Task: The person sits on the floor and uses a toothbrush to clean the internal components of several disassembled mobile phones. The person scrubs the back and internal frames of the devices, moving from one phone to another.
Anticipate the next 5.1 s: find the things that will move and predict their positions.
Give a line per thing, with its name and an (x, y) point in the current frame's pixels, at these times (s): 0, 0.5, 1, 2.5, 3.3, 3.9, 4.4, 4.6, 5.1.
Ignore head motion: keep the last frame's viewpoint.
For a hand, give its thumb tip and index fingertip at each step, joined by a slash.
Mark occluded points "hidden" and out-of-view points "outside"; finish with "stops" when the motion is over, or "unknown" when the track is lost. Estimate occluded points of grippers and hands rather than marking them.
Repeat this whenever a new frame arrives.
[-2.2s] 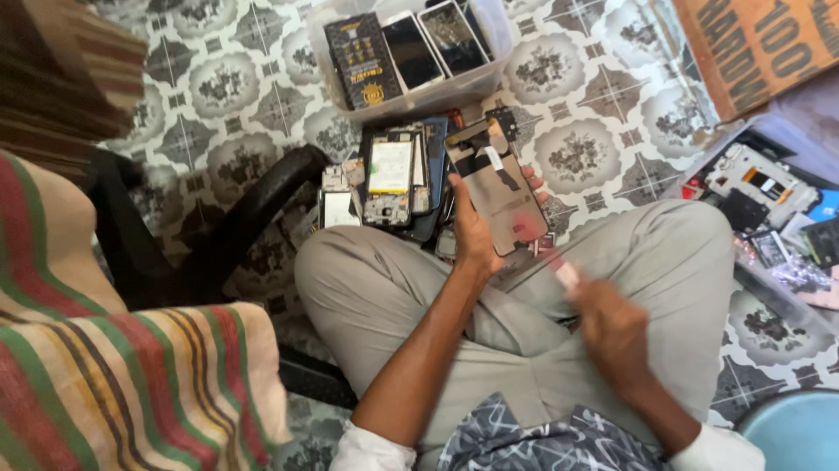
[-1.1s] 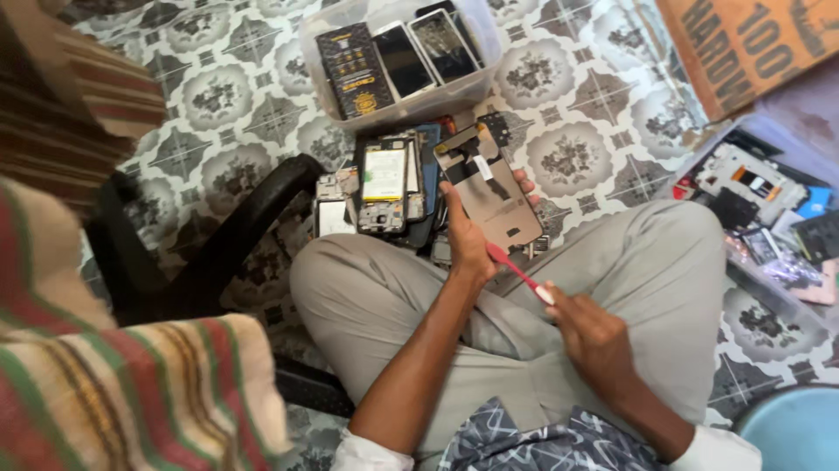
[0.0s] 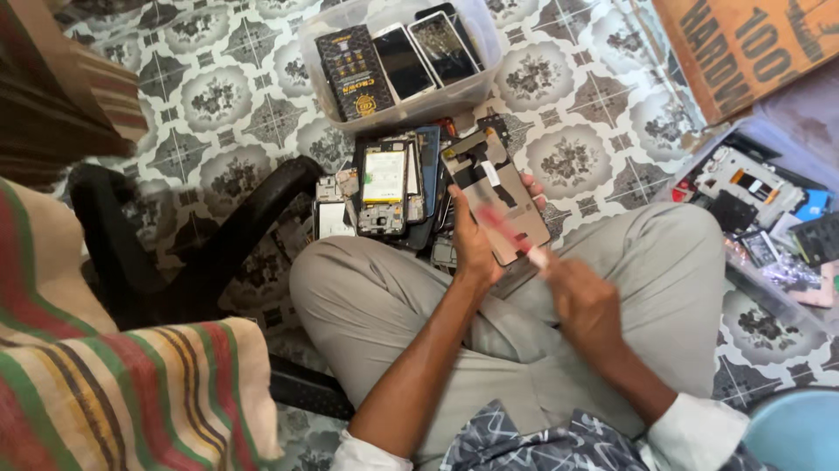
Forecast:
pink toothbrush: (524, 245) (515, 229) (507, 214) (551, 184) (536, 184) (531, 194) (530, 192) (527, 199) (542, 191)
copper-backed phone display panel: (496, 196) (501, 199) (503, 201) (521, 202) (521, 205) (521, 204) (520, 201) (521, 203) (526, 207)
left hand: (446, 189)/(516, 171) (453, 190)/(523, 173) (460, 197)/(521, 179) (482, 195)/(529, 185) (487, 197)/(534, 191) (486, 197)/(543, 193) (483, 200)/(539, 198) (483, 195)/(554, 200) (490, 197)/(544, 193)
right hand: (554, 276)/(547, 257) (537, 258)/(536, 238) (527, 244)/(528, 218) (569, 221)/(565, 197) (555, 219)/(549, 210) (549, 226)/(549, 200) (547, 225)/(549, 201) (542, 227)/(540, 221) (559, 224)/(557, 205)

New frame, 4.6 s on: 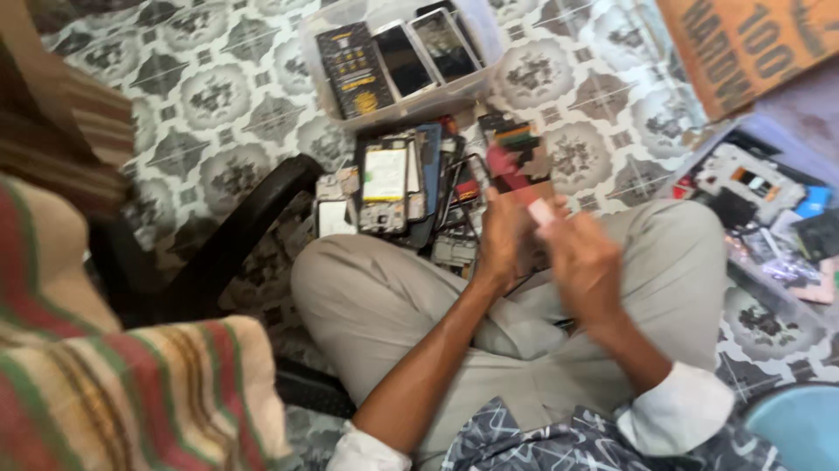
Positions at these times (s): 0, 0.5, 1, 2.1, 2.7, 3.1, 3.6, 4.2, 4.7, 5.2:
pink toothbrush: (531, 199) (547, 191) (536, 224) (543, 286) (561, 272) (553, 285) (553, 283) (560, 275) (560, 242) (567, 246)
copper-backed phone display panel: (524, 203) (529, 206) (528, 209) (495, 203) (492, 203) (496, 205) (495, 204) (494, 203) (505, 207) (507, 208)
left hand: (486, 194)/(558, 200) (493, 196)/(548, 193) (466, 197)/(548, 193) (442, 187)/(504, 173) (438, 184)/(504, 169) (440, 186)/(508, 171) (439, 184)/(505, 171) (442, 184)/(516, 175) (459, 188)/(536, 191) (464, 187)/(536, 192)
right hand: (546, 227)/(543, 221) (563, 224)/(561, 205) (551, 255)/(551, 232) (564, 319)/(564, 292) (572, 308)/(567, 288) (578, 310)/(577, 288) (573, 312)/(574, 286) (573, 307)/(571, 283) (572, 274)/(574, 249) (580, 278)/(582, 255)

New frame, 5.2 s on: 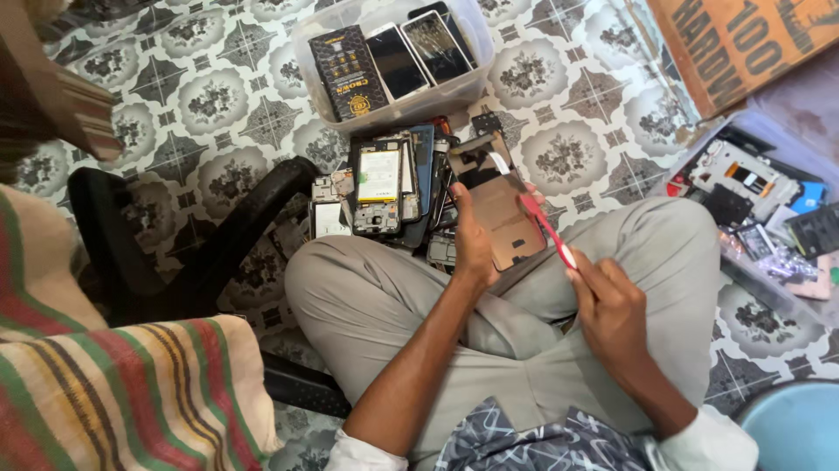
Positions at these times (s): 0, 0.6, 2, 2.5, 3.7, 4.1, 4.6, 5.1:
pink toothbrush: (557, 241) (554, 180) (517, 213) (545, 194) (550, 202) (538, 210) (556, 208) (552, 223)
copper-backed phone display panel: (497, 204) (512, 203) (514, 211) (522, 212) (527, 213) (517, 208) stops
left hand: (453, 184)/(526, 187) (473, 184)/(540, 186) (472, 187)/(543, 197) (479, 192)/(538, 197) (482, 186)/(546, 201) (471, 187)/(543, 196) (478, 182)/(540, 193) (476, 180)/(548, 201)
right hand: (571, 273)/(572, 249) (570, 214)/(566, 190) (541, 233)/(536, 224) (558, 231)/(556, 212) (564, 234)/(560, 209) (556, 236)/(555, 211) (567, 227)/(564, 205) (566, 250)/(565, 227)

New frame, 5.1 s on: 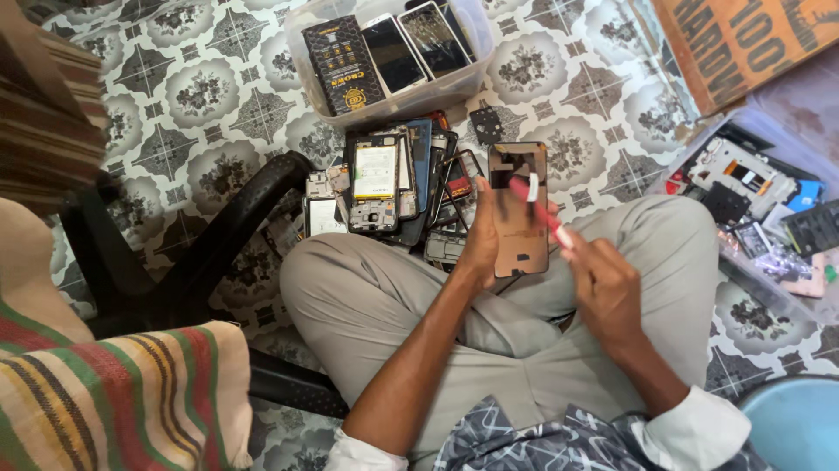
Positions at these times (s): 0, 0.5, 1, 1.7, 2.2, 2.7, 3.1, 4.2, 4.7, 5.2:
pink toothbrush: (553, 224) (544, 257) (539, 272) (542, 273) (559, 261) (559, 261) (558, 259) (547, 263) stops
copper-backed phone display panel: (518, 209) (515, 208) (513, 206) (513, 206) (512, 205) (509, 199) (507, 198) (503, 199) (501, 202) (515, 208)
left hand: (477, 180)/(550, 202) (469, 181)/(542, 194) (471, 177)/(538, 188) (468, 178)/(536, 194) (468, 176)/(540, 190) (465, 175)/(534, 190) (466, 174)/(533, 189) (468, 175)/(532, 189) (470, 175)/(527, 187) (510, 184)/(535, 206)
right hand: (568, 252)/(566, 228) (563, 281)/(559, 255) (557, 294)/(551, 270) (567, 295)/(560, 270) (573, 293)/(570, 271) (572, 294)/(569, 279) (573, 288)/(571, 266) (559, 293)/(559, 273) stops

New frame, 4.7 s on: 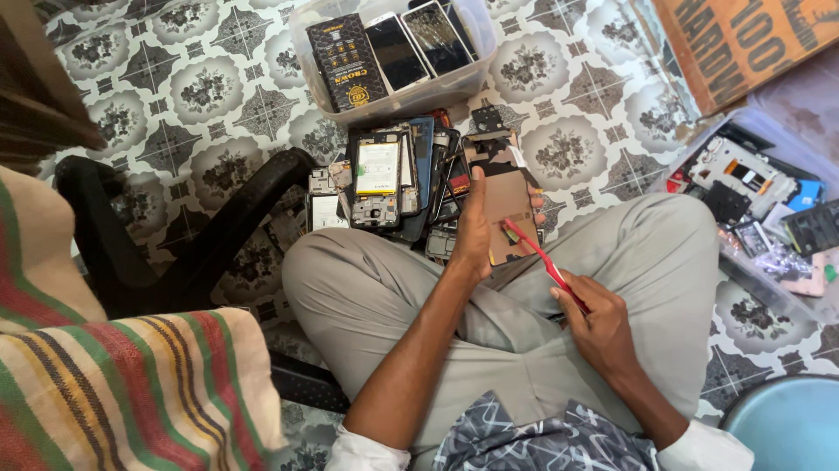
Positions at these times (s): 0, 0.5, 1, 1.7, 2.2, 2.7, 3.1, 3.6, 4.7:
pink toothbrush: (547, 262) (546, 260) (544, 261) (546, 263) (549, 225) (523, 200) (531, 185) (514, 189) (519, 169)
left hand: (471, 171)/(528, 184) (511, 181)/(535, 204) (515, 183)/(532, 194) (506, 178)/(522, 188) (468, 172)/(533, 185) (471, 184)/(528, 187) (470, 184)/(525, 192) (455, 189)/(518, 183) (454, 196)/(505, 186)
right hand: (555, 292)/(555, 273) (553, 291)/(554, 273) (552, 292)/(555, 274) (555, 290)/(556, 273) (568, 251)/(563, 228) (567, 213)/(546, 198) (558, 209)/(550, 183) (541, 208)/(533, 189) (531, 196)/(528, 190)

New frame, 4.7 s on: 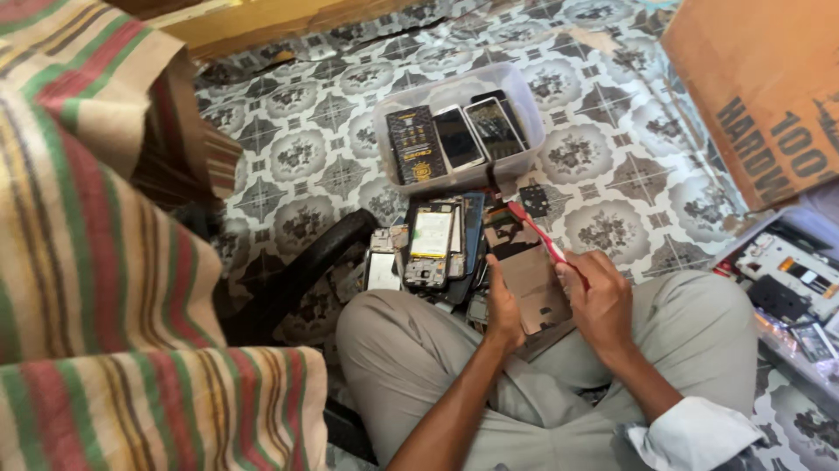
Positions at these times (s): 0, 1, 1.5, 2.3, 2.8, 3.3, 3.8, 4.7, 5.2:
pink toothbrush: (549, 245) (548, 273) (577, 319) (559, 267) (579, 242) (560, 263) (549, 261) (546, 263) (540, 275)
copper-backed phone display panel: (528, 272) (537, 276) (512, 260) (523, 272) (534, 275) stops
left hand: (487, 262)/(536, 255) (486, 257)/(544, 255) (466, 244)/(529, 244) (479, 255)/(531, 246) (497, 252)/(558, 262) (503, 257)/(548, 249) (502, 256)/(553, 253) (502, 257)/(550, 250) (492, 253)/(558, 254)
right hand: (560, 271)/(558, 265) (572, 301)/(569, 292) (599, 350)/(599, 343) (586, 292)/(581, 279) (595, 268)/(595, 257) (578, 284)/(577, 282) (568, 288)/(570, 273) (570, 290)/(564, 282) (560, 299)/(561, 281)

